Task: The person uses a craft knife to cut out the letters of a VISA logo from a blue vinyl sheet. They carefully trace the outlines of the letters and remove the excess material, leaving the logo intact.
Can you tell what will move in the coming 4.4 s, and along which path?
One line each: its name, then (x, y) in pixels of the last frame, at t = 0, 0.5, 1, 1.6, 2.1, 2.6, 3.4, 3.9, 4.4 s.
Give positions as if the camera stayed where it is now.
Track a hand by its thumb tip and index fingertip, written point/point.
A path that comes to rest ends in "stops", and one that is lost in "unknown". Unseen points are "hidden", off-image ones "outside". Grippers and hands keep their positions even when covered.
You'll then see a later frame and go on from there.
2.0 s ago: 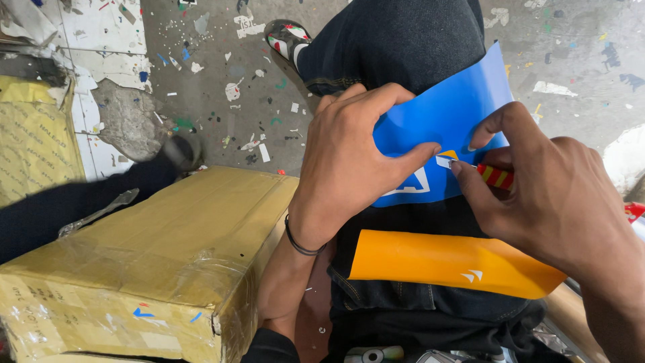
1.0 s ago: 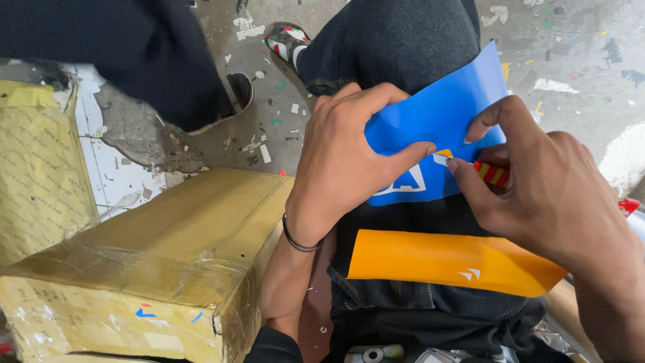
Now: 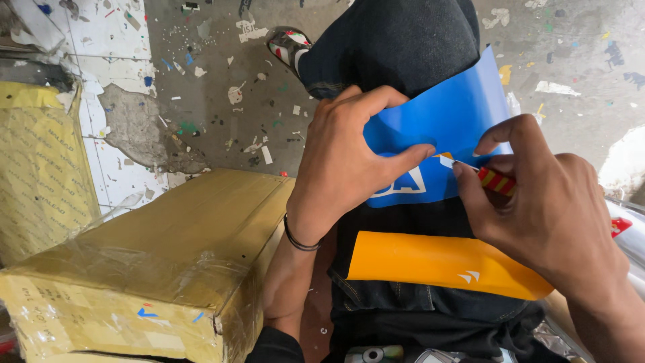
blue vinyl sheet with VISA logos: (435, 130) (434, 129) (434, 129) (432, 127) (432, 131) (435, 120) (390, 155) (402, 152) (429, 144)
red and yellow craft knife: (500, 184) (494, 181) (503, 185) (510, 195) (506, 194) (543, 226) (546, 175) (528, 157) (526, 150)
left hand: (430, 150)/(407, 114) (430, 149)/(409, 115) (431, 149)/(410, 115) (429, 148)/(408, 114) (430, 150)/(409, 116) (425, 148)/(402, 122) (345, 161)/(356, 126) (353, 159)/(349, 137) (456, 150)/(456, 84)
right hand: (465, 174)/(495, 140) (462, 170)/(494, 146) (468, 171)/(499, 145) (472, 171)/(506, 160) (469, 175)/(505, 161) (502, 215)/(526, 200) (503, 178)/(508, 141) (491, 151)/(489, 150) (477, 148)/(488, 147)

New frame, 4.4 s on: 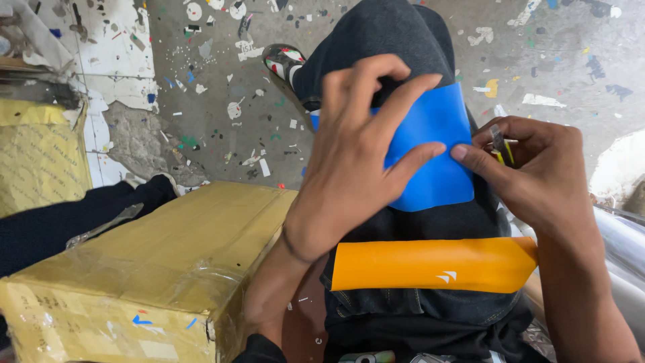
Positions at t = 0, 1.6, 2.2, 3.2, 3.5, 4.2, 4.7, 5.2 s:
blue vinyl sheet with VISA logos: (413, 146) (413, 138) hidden (414, 149) (413, 149) (412, 143) (412, 139) (427, 125)
red and yellow craft knife: (504, 151) (509, 173) (509, 173) (511, 168) (525, 163) (531, 164) (529, 168) (540, 168)
strip of excess blue vinyl: hidden hidden hidden hidden (456, 145) (456, 151) (455, 157) (473, 145)
left hand: (436, 150)/(431, 88) (455, 138)/(445, 90) unknown
right hand: (460, 150)/(470, 150) (463, 151)/(481, 148) (460, 152)/(478, 150) (457, 155)/(483, 160) (472, 152)/(496, 155) (461, 169)/(495, 168) (465, 174)/(498, 175) (487, 178)/(516, 162)

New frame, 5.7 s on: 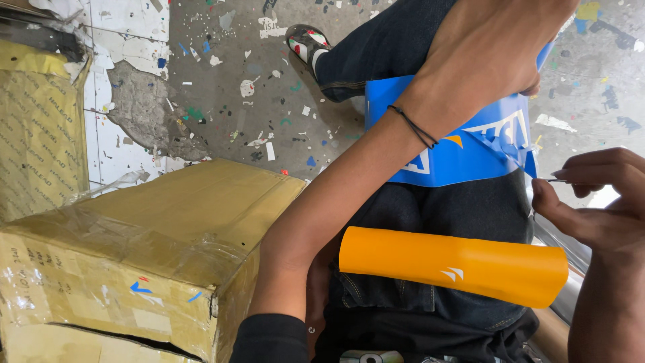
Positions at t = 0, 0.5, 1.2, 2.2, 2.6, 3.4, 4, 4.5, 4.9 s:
red and yellow craft knife: (579, 182) (577, 183) (576, 186) (582, 186) (585, 186) (610, 182) (606, 174) (608, 179) (614, 185)
left hand: (555, 56)/(557, 19) (553, 58)/(557, 22) (548, 60)/(553, 25) (546, 63)/(553, 31) (543, 64)/(552, 31) (540, 71)/(550, 37) (538, 74)/(553, 37) (538, 73)/(548, 40) (546, 65)/(561, 27)
right hand: (530, 189)/(556, 182) (525, 189)/(557, 177) (523, 187)/(555, 177) (531, 189)/(564, 182) (531, 190)/(562, 186) (554, 176)/(587, 176) (561, 159)/(587, 162) (558, 169)/(585, 171) (563, 175)/(591, 176)

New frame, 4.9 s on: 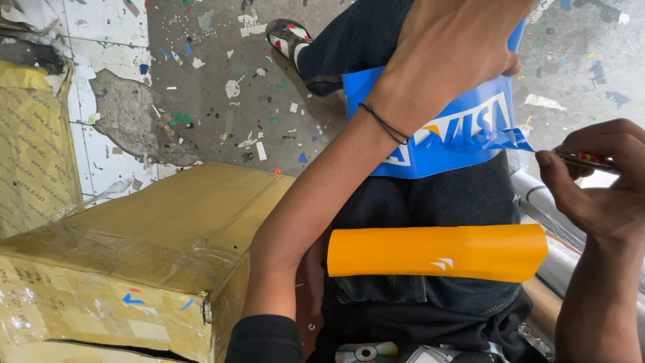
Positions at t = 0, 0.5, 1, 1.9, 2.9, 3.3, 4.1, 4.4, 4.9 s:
blue vinyl sheet with VISA logos: (440, 117) (446, 115) (431, 107) (429, 102) (428, 99) (430, 101) (432, 95) stops
red and yellow craft knife: (591, 162) (613, 156) (609, 157) (596, 157) (596, 152) (594, 152) (596, 152) (597, 151) (602, 152)
strip of excess blue vinyl: (488, 142) (514, 139) (501, 139) (498, 140) (497, 138) (498, 143) (502, 135) stops
left hand: (514, 46)/(524, 6) (501, 137)/(499, 86) (438, 156)/(435, 143) (453, 174)/(448, 154) (450, 157)/(488, 147) (459, 169)/(471, 168) (461, 146)/(468, 151) (463, 145)/(473, 146) (467, 142)/(467, 149)
right hand: (541, 156)/(568, 154) (555, 150)/(580, 147) (558, 145)/(582, 151) (546, 140)/(570, 146) (547, 137)/(571, 144) (548, 139)/(569, 144) (548, 133)/(570, 141) (549, 134)/(570, 141) (555, 133)/(577, 141)

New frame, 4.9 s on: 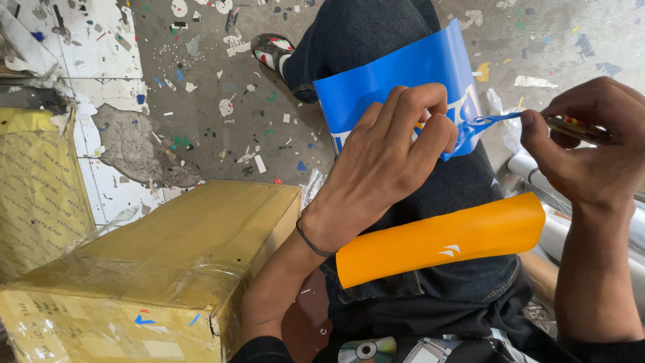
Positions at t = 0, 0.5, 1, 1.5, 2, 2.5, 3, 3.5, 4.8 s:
blue vinyl sheet with VISA logos: (397, 94) (406, 94) (408, 99) (410, 98) (411, 95) (399, 95) (401, 96) (400, 98) (396, 100)
red and yellow craft knife: (579, 129) (589, 139) (581, 145) (563, 154) (554, 159) (565, 135) (562, 111) (574, 117) (590, 136)
strip of excess blue vinyl: (474, 127) (481, 127) (479, 130) (478, 131) (477, 133) (479, 119) (481, 115) (482, 117) (494, 127)
left hand: (434, 135)/(432, 142) (437, 128)/(434, 119) (429, 121)/(440, 96) (427, 122)/(438, 101) (427, 121)/(436, 103) (438, 117)/(450, 99) (441, 122)/(452, 112) (443, 119)/(452, 111) (448, 117)/(479, 85)
right hand: (529, 116)/(553, 120) (531, 130)/(560, 131) (525, 141)/(553, 138) (513, 153)/(541, 145) (506, 159)/(533, 149) (507, 133)/(535, 128) (503, 113)/(537, 106) (510, 122)/(544, 110) (522, 142)/(559, 121)

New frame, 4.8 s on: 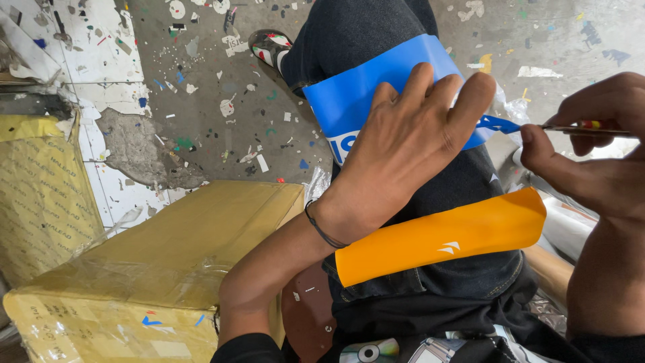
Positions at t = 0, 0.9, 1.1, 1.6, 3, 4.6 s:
red and yellow craft knife: (593, 129) (584, 121) (583, 121) (587, 122) (639, 146) hidden
strip of excess blue vinyl: (492, 123) (483, 108) (484, 109) (487, 110) (500, 132) (173, 287)
left hand: (443, 114)/(472, 81) (461, 117)/(500, 104) (465, 114)/(499, 102) (461, 121)/(495, 112) (445, 144)/(442, 122) (136, 303)/(115, 313)
right hand: (522, 137)/(560, 114) (520, 119)/(557, 113) (520, 117)/(557, 112) (525, 121)/(561, 115) (574, 138)/(589, 139) unknown

